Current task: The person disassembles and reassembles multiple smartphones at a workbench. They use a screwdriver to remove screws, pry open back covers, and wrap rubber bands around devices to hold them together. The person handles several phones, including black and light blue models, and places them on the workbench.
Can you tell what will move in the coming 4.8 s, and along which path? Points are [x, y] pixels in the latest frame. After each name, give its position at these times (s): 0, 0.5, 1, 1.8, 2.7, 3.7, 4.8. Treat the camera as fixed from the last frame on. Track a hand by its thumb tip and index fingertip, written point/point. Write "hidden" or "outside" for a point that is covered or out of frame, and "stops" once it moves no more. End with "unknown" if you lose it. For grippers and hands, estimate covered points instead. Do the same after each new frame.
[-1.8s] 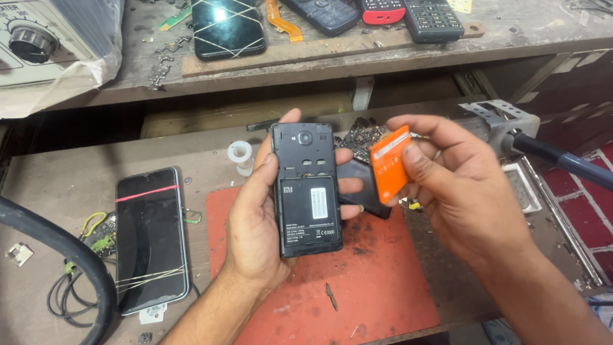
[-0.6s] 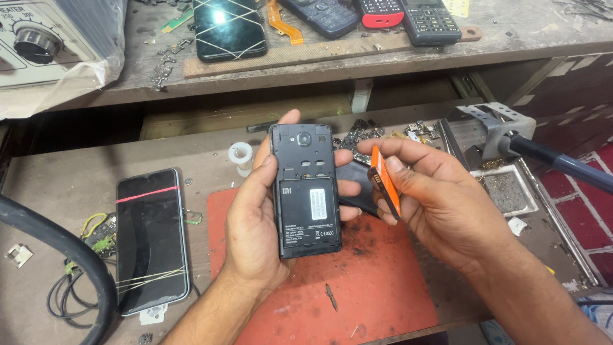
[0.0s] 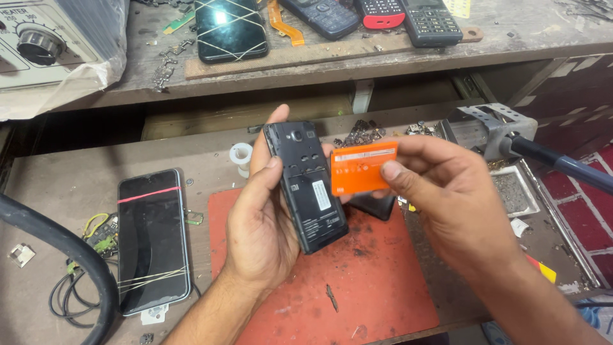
black Mi smartphone: [306, 186] [303, 180] [307, 180] [272, 160] [324, 183] [327, 183] [320, 185]
orange phone battery: [364, 169] [328, 196] [328, 196] [292, 170] [342, 197] hidden hidden
black phone back cover: [372, 204] [372, 204] [372, 204] [354, 183] [339, 142] [329, 181] [324, 187]
left hand: [271, 161]/[283, 110] [274, 159]/[281, 111] [282, 160]/[281, 115] [226, 146]/[228, 103] [314, 167]/[290, 113] [293, 164]/[302, 146] [317, 173]/[296, 120]
right hand: [388, 166]/[375, 145] [358, 219]/[347, 203] [369, 220]/[341, 205] [350, 216]/[364, 147] [367, 177]/[354, 133] [370, 199]/[358, 179] [396, 134]/[395, 130]

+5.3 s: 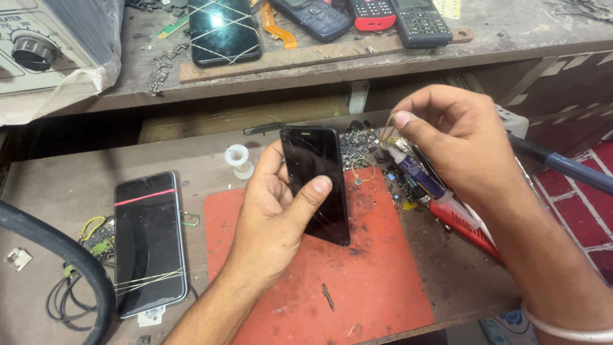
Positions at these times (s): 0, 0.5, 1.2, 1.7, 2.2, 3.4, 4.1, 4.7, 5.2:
black Mi smartphone: [315, 184] [327, 196] [332, 195] [336, 190] [330, 180] [332, 156] [306, 163] [322, 198] [315, 181]
black phone back cover: hidden hidden hidden hidden hidden hidden hidden [330, 196] [315, 181]
tan rubber band: [391, 125] [376, 143] [405, 107] [376, 146] [364, 163] [337, 156] [311, 182] [316, 176] [319, 153]
left hand: [326, 180]/[314, 138] [337, 191]/[333, 154] [333, 192]/[331, 152] [332, 193]/[332, 157] [333, 189]/[326, 143] [314, 179]/[316, 144] [299, 158]/[292, 131] [337, 190]/[317, 140] [309, 157]/[335, 156]
right hand: [396, 118]/[391, 119] [378, 133]/[376, 125] [416, 102]/[416, 101] [382, 151]/[382, 155] [390, 153]/[380, 165] [344, 205]/[371, 122] [343, 234]/[377, 162] [333, 249]/[330, 193] [333, 234]/[334, 213]

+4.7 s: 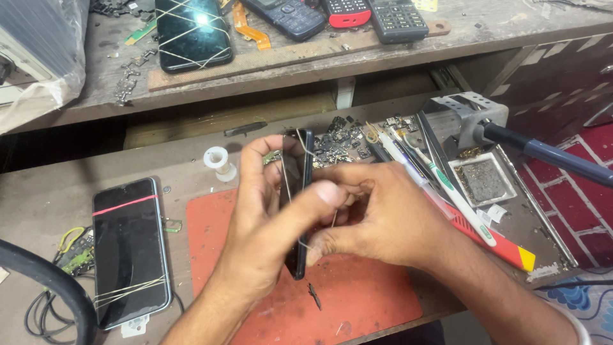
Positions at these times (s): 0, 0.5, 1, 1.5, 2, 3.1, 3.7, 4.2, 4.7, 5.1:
black Mi smartphone: [299, 199] [291, 183] [292, 165] [276, 184] [285, 180] [301, 180] [272, 172] [296, 167] [300, 173] [320, 173]
black phone back cover: [306, 196] [291, 183] [295, 165] hidden hidden hidden hidden [296, 167] [300, 173] [320, 173]
tan rubber band: [292, 177] [292, 154] [291, 157] [293, 186] [296, 183] [306, 183] [278, 169] [291, 139] [300, 142] [327, 160]
tan rubber band: [349, 168] [349, 168] [349, 168] [349, 168] [349, 168] [349, 168] [349, 168] [353, 151] [357, 128] [352, 122]
left hand: [313, 191]/[292, 141] [282, 159]/[310, 156] [332, 174]/[275, 116] [263, 160]/[290, 129] [251, 150]/[305, 141] [262, 144]/[334, 147] [244, 148]/[266, 113] [285, 161]/[284, 130] [292, 159]/[281, 100] [326, 185]/[326, 125]
right hand: [313, 250]/[309, 193] [312, 235]/[314, 213] [313, 225]/[329, 221] [348, 247]/[326, 233] [352, 239]/[338, 214] [368, 177]/[354, 176] [389, 147]/[380, 139] [360, 166]/[363, 159] [383, 114]/[374, 129] [364, 115]/[358, 126]

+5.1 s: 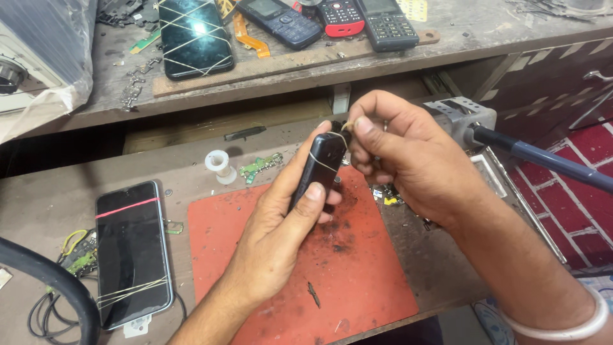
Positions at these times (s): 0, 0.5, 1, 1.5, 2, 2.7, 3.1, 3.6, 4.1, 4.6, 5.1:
black Mi smartphone: [317, 177] [317, 182] [320, 187] [323, 200] [319, 197] [297, 196] [281, 175] [279, 178] [258, 177] [265, 168] [242, 167]
tan rubber band: [324, 164] [319, 177] [321, 184] [321, 205] [316, 197] [304, 227] [297, 194] [301, 195] hidden hidden hidden
tan rubber band: [347, 127] [338, 139] [339, 146] [338, 157] [338, 157] [315, 181] [323, 165] [305, 186] [270, 208] [286, 195] [280, 200]
left hand: [322, 188]/[323, 130] [330, 205]/[334, 148] [337, 210]/[320, 132] [343, 236]/[332, 145] [338, 214]/[330, 167] [295, 180]/[295, 137] [289, 163]/[280, 144] [290, 163]/[273, 145] [287, 180]/[246, 112] [305, 185]/[230, 100] [243, 151]/[184, 96]
right hand: [359, 121]/[353, 131] [351, 137]/[344, 149] [351, 138]/[344, 156] [345, 137]/[339, 155] [348, 141]/[349, 157] [328, 230]/[325, 243] [350, 258]/[348, 255] [302, 299]/[291, 292] [287, 319]/[274, 268] [300, 318]/[297, 240] [300, 311]/[299, 249]

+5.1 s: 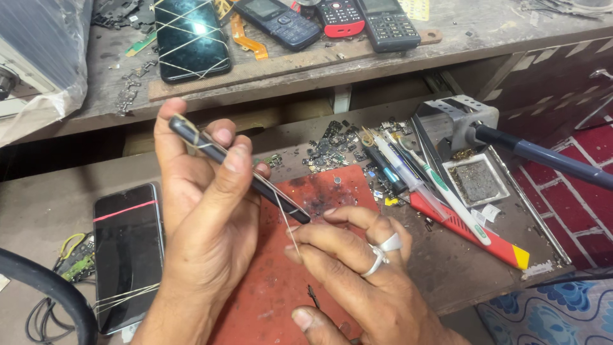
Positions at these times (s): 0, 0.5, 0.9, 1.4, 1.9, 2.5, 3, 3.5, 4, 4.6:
black Mi smartphone: [239, 171] [238, 175] [280, 165] [311, 142] [310, 142] [201, 20] [179, 29] [177, 22] [171, 26] [175, 36]
tan rubber band: hidden [251, 174] [288, 171] [313, 147] [311, 146] [204, 18] [183, 31] [181, 23] [171, 23] [176, 37]
tan rubber band: [279, 204] [235, 159] [289, 144] [318, 127] [316, 125] [195, 2] [179, 15] [183, 10] [172, 15] [176, 28]
left hand: [240, 155]/[181, 98] [227, 161]/[194, 96] [240, 151]/[264, 100] [306, 194]/[310, 188] [300, 201]/[301, 173] [172, 72]/[156, 36] [148, 54]/[133, 35] [180, 67]/[169, 40] [183, 97]/[177, 58] [128, 189]/[117, 168]
right hand: [299, 317]/[298, 255] [297, 312]/[292, 252] [336, 212]/[320, 184] [357, 196]/[342, 176] [352, 194]/[341, 168] [237, 57]/[238, 55] [202, 38]/[216, 41] [218, 62]/[213, 37] [205, 81]/[188, 44] [235, 150]/[229, 127]

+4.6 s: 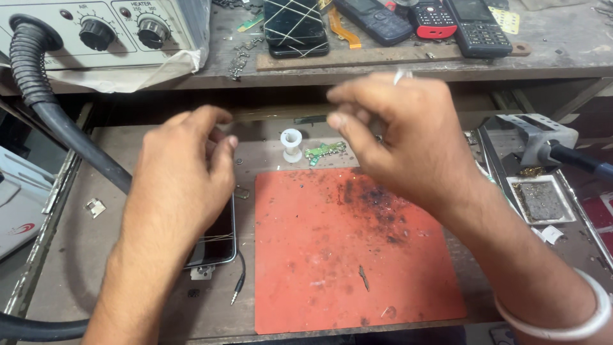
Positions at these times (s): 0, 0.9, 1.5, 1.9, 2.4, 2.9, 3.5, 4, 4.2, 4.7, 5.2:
light blue smartphone: [215, 230] [224, 180] [392, 174] [420, 187] [404, 185] [398, 195] [398, 197] [394, 198] [388, 221] [388, 222] [387, 170]
pink rubber band: hidden [223, 140] [370, 143] [393, 164] [381, 157] [396, 164] [394, 136] [422, 110] [500, 79] [492, 121] [485, 161]
left hand: [232, 140]/[225, 121] [245, 168]/[185, 122] [396, 168]/[356, 122] [383, 195]/[375, 131] [391, 193]/[382, 143] [388, 199]/[391, 164] [387, 192]/[399, 154] [389, 199]/[404, 171] [381, 214]/[395, 185] [376, 210]/[385, 179] [378, 160]/[376, 125]
right hand: [334, 118]/[333, 97] [343, 181]/[343, 160] [386, 244]/[379, 172] [435, 231]/[443, 170] [394, 244]/[430, 169] [411, 173]/[419, 116] [421, 129]/[407, 83] [455, 98]/[451, 59] [516, 76]/[497, 69] [487, 140]/[480, 132] [419, 212]/[400, 180]

